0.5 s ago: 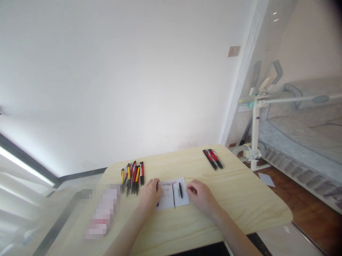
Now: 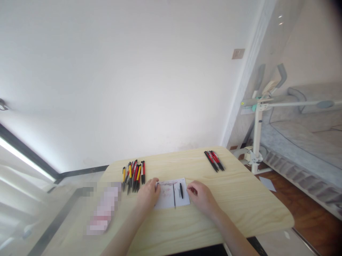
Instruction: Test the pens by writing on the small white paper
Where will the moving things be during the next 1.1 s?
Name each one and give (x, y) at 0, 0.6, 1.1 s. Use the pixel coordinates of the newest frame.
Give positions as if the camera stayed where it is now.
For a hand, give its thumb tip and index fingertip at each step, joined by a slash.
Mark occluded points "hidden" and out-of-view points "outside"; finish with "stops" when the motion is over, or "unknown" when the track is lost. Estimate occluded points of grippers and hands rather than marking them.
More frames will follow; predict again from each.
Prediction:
left hand: (158, 185)/(159, 182) (155, 195)/(157, 188) (154, 199)/(154, 205)

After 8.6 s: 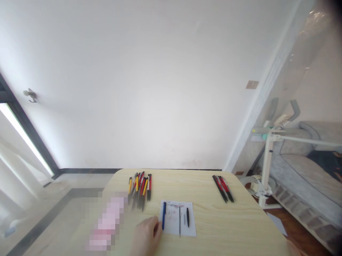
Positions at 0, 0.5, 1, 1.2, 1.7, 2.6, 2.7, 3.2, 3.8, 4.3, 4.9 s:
blue pen barrel: (164, 215) (164, 215) (164, 215) (164, 215) (165, 212) (164, 210) (162, 209) (162, 199) (158, 197) stops
left hand: (159, 223)/(158, 235) (158, 223)/(158, 235) (160, 223)/(159, 233) (160, 222)/(159, 233) (165, 212)/(165, 210) (166, 213)/(162, 219) (165, 211)/(162, 219) (165, 200)/(165, 207) (158, 197)/(160, 197) stops

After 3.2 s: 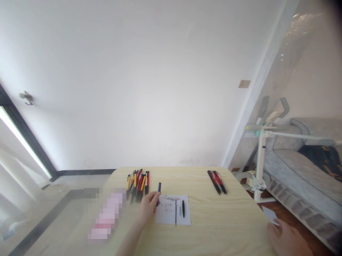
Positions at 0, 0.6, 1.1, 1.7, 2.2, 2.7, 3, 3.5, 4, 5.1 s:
blue pen barrel: (159, 192) (154, 191) (153, 192) (153, 192) (153, 191) (154, 192) (156, 196) (157, 200) (153, 199) (159, 202)
small pen spring: hidden hidden hidden hidden hidden (169, 205) (171, 210) (174, 215) (174, 214) (171, 202)
left hand: (161, 192)/(161, 199) (154, 190)/(157, 190) (152, 190)/(155, 190) (152, 190)/(155, 190) (153, 190)/(155, 191) (154, 191)/(156, 191) (156, 197)/(158, 198) (156, 201)/(158, 201) (153, 200)/(154, 199) (159, 203)/(160, 201)
right hand: (270, 224)/(268, 221) (183, 212)/(182, 214) (167, 207)/(168, 209) (168, 207)/(167, 209) (171, 206)/(167, 209) (171, 207)/(167, 210) (174, 212)/(172, 215) (176, 217)/(174, 219) (177, 218)/(175, 218) (174, 206)/(173, 206)

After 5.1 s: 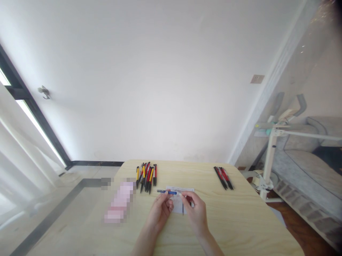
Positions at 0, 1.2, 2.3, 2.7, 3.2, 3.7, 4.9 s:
right hand: (183, 197)/(182, 196) (179, 196)/(177, 195) (180, 197)/(178, 196) (192, 197)/(186, 194) (184, 204)/(185, 206) (181, 206)/(182, 208) (179, 209)/(179, 209)

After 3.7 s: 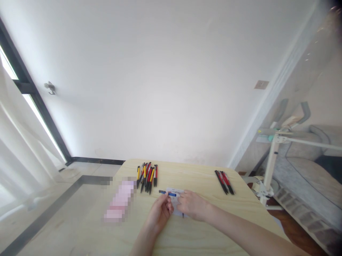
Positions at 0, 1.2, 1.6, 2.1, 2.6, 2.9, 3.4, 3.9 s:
thin ink refill: (183, 212) hidden hidden (185, 218) (181, 223) (184, 225) (196, 215) (197, 210)
right hand: (181, 208)/(183, 210) (179, 211)/(179, 211) (180, 210)/(181, 212) (180, 210)/(180, 212) (179, 216)/(179, 216) (181, 221)/(182, 222) (190, 211)/(184, 212) (192, 208)/(188, 207)

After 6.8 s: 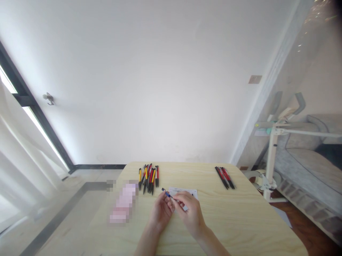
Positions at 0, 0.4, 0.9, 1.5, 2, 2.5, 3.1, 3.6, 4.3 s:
thin ink refill: (177, 203) (179, 202) (178, 199) (179, 198) (180, 196) (180, 195) (181, 195) (180, 196) (180, 198)
right hand: (176, 201)/(172, 200) (177, 201)/(173, 200) (177, 200)/(173, 200) (178, 200)/(175, 199) (180, 198)/(179, 198) (182, 194)/(181, 196) (183, 195)/(182, 195) (182, 196)/(180, 197) (180, 199)/(179, 200)

